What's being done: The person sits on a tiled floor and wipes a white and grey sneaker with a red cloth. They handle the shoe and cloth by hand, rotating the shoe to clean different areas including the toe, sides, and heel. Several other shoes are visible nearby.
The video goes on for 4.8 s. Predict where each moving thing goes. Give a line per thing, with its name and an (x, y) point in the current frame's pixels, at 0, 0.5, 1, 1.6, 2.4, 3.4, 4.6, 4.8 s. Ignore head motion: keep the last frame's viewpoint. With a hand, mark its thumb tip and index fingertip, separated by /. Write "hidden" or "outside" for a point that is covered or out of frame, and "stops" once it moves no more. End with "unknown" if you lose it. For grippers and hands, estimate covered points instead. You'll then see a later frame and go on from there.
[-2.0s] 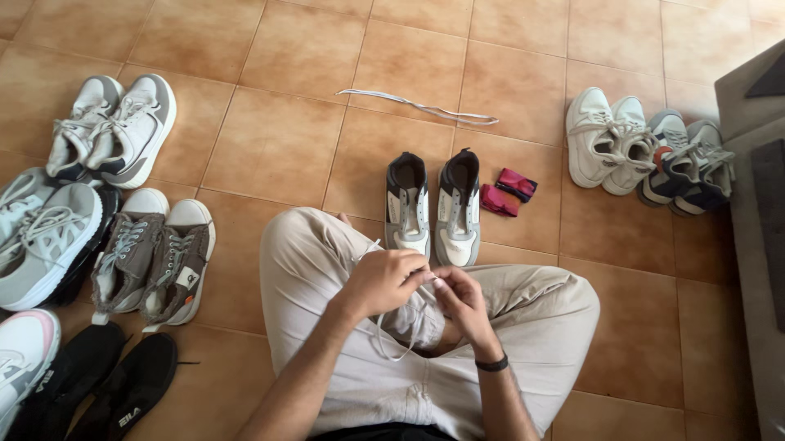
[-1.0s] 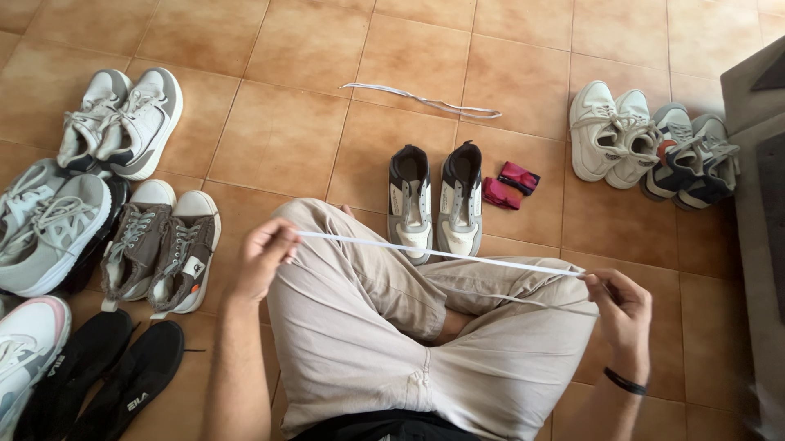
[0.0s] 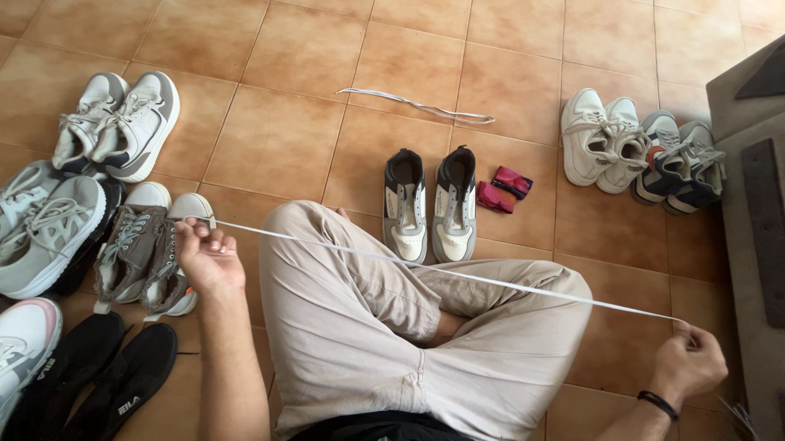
white shoelace: (442, 271) (459, 279) (438, 273) (429, 274) (435, 271) (425, 268) (432, 266) (429, 262)
left hand: (178, 224)/(190, 226) (401, 261)/(395, 268) (424, 265)/(427, 271) (421, 273)/(434, 271) (415, 266)/(415, 282) (412, 263)/(426, 269) (423, 270)/(418, 274) (423, 261)/(418, 270)
right hand: (685, 328)/(680, 329) (542, 286)/(545, 302) (449, 281)/(450, 275) (433, 270)/(434, 266) (439, 283)/(431, 279) (436, 272)/(429, 264) (435, 272)/(432, 269) (436, 265)/(430, 262)

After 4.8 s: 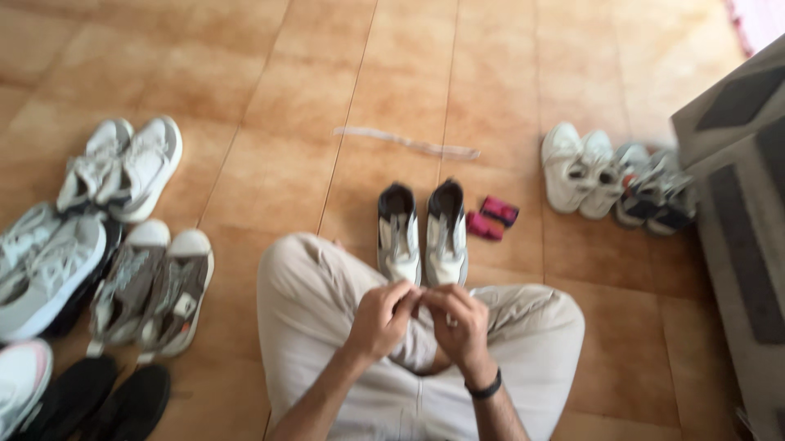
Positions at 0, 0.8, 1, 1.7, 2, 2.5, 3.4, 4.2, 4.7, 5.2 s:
white shoelace: (423, 294) (484, 282) (485, 282) (422, 304) (427, 299) (447, 296) (482, 314) (446, 304) (434, 293) (428, 291)
left hand: (418, 293)/(413, 302) (411, 266)/(409, 282) (407, 265)/(404, 285) (411, 294)/(405, 300) (385, 281)/(380, 291) (323, 264)/(323, 276) (329, 270)/(329, 281) (321, 264)/(321, 276) (324, 264)/(324, 272) (324, 263)/(323, 270)
right hand: (430, 297)/(425, 293) (420, 277)/(419, 270) (417, 278)/(417, 270) (432, 304)/(427, 297) (462, 310)/(464, 296) (557, 322)/(565, 315) (643, 351)/(648, 343) (559, 334)/(564, 327) (543, 316)/(545, 308) (543, 309)/(548, 307)

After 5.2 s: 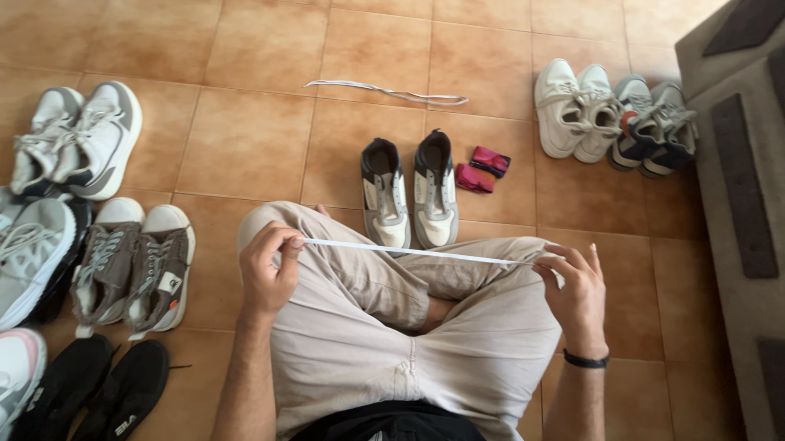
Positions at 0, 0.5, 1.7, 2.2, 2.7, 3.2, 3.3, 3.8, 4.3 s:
white shoelace: (415, 252) (413, 252) (430, 254) (428, 251) (418, 241) (414, 282) (434, 230) (433, 204) (417, 131)
left hand: (301, 232)/(300, 239) (309, 238)/(306, 242) (283, 233)/(286, 241) (287, 238)/(289, 245) (309, 229)/(313, 232) (324, 240)/(326, 240) (307, 230)/(309, 232) (291, 188)/(291, 197) (295, 96)/(293, 103)
right hand: (535, 263)/(539, 261) (531, 257)/(534, 251) (562, 273)/(560, 267) (564, 260)/(559, 253) (549, 259)/(543, 252) (554, 247)/(547, 251) (568, 243)/(564, 243) (569, 216)/(563, 212) (528, 147)/(527, 149)

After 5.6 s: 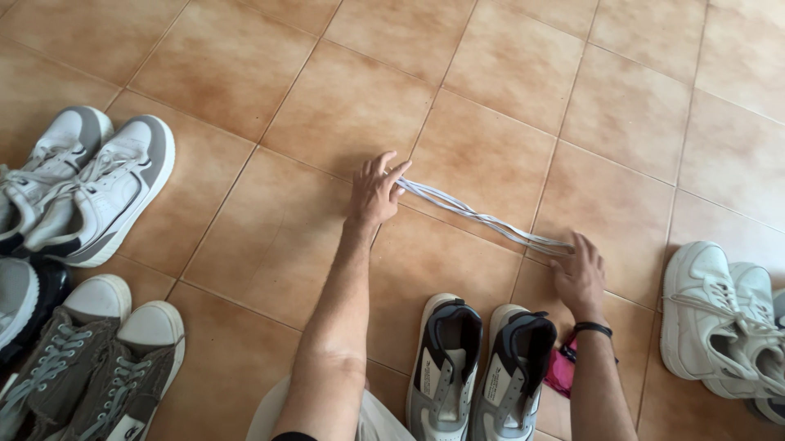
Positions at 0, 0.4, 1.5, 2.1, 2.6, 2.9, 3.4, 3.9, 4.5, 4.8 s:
white shoelace: (478, 217) (477, 214) (468, 204) stops
white shoelace: (478, 218) (478, 214) (468, 204) stops
unlaced white and grey sneaker: (513, 374) (513, 374) (513, 374) (513, 374) (513, 374) (513, 374) (513, 374) (500, 373) (512, 381) (555, 427)
unlaced white and grey sneaker: (444, 370) (444, 370) (444, 370) (434, 351) (442, 331) (440, 326) (439, 328) (441, 317) stops
folded red cloth: (561, 372) (561, 372) (550, 360) (535, 364) (538, 362) (559, 362) (571, 376) (583, 409) (578, 416) (587, 418)
left hand: (399, 191)/(406, 162) (397, 179)/(397, 179) (432, 287)/(427, 259) (446, 404)/(430, 319) (455, 386)/(440, 320) (459, 376)/(441, 319) (457, 362)/(451, 326) (525, 349)/(534, 344) (534, 380)/(532, 370) outside/(587, 427)
right hand: (556, 263)/(573, 235) (568, 250)/(565, 249) (565, 389)/(577, 371) (542, 397)/(563, 380) (550, 385)/(556, 371) (604, 378)/(580, 359) (586, 400)/(599, 378) (627, 406)/(604, 407) (605, 429)/(606, 418) (621, 433)/(615, 425)

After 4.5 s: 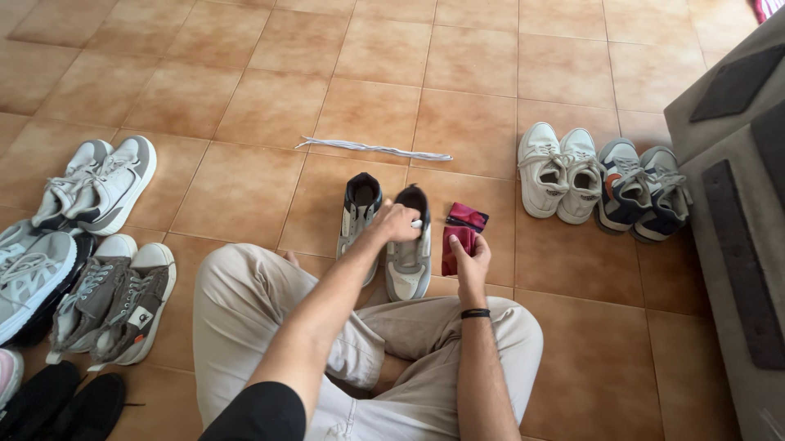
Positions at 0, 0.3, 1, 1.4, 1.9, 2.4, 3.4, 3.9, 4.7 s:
unlaced white and grey sneaker: (408, 245) (414, 239) (396, 279) (381, 288) (393, 292) (397, 292) (383, 310) (387, 307) (391, 317)
folded red cloth: (456, 250) (458, 247) (399, 291) (433, 277) (447, 278) (451, 285) (456, 291) (404, 300) (406, 308)
left hand: (414, 232)/(414, 227) (437, 227)/(423, 224) (366, 248)/(367, 254) (339, 284)/(342, 296) (351, 296)/(348, 300) (378, 299)/(380, 280) (376, 329)/(380, 293) (380, 334)/(391, 287) (375, 353)/(396, 302)
right hand: (455, 236)/(460, 233) (462, 231)/(463, 232) (403, 290)/(406, 277) (433, 265)/(444, 263) (444, 266)/(453, 268) (449, 274)/(456, 270) (457, 278)/(461, 281) (405, 299)/(405, 293) (407, 308)/(406, 301)

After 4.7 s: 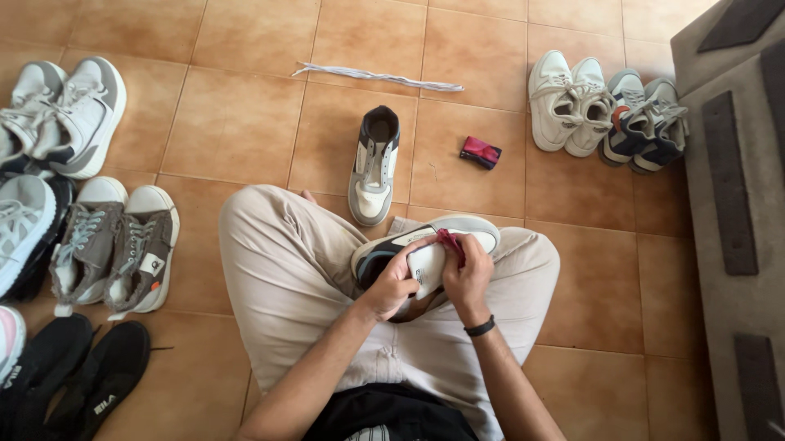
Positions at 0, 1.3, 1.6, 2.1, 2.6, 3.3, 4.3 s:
unlaced white and grey sneaker: (424, 254) (434, 170) (432, 175) (438, 175) (437, 177) (437, 170) (436, 176)
folded red cloth: (451, 244) (463, 167) (445, 153) (425, 179) (453, 177) (438, 161) (416, 168)
left hand: (421, 286)/(438, 238) (425, 189)/(427, 171) (432, 194)/(434, 177) (413, 169)/(434, 175) (414, 166)/(435, 165) (435, 190)/(436, 167) (434, 199)/(433, 179)
right hand: (453, 244)/(453, 237) (463, 160)/(466, 154) (441, 151)/(445, 148) (427, 182)/(429, 182) (458, 158)/(452, 160) (422, 152)/(436, 159) (417, 154)/(415, 151)

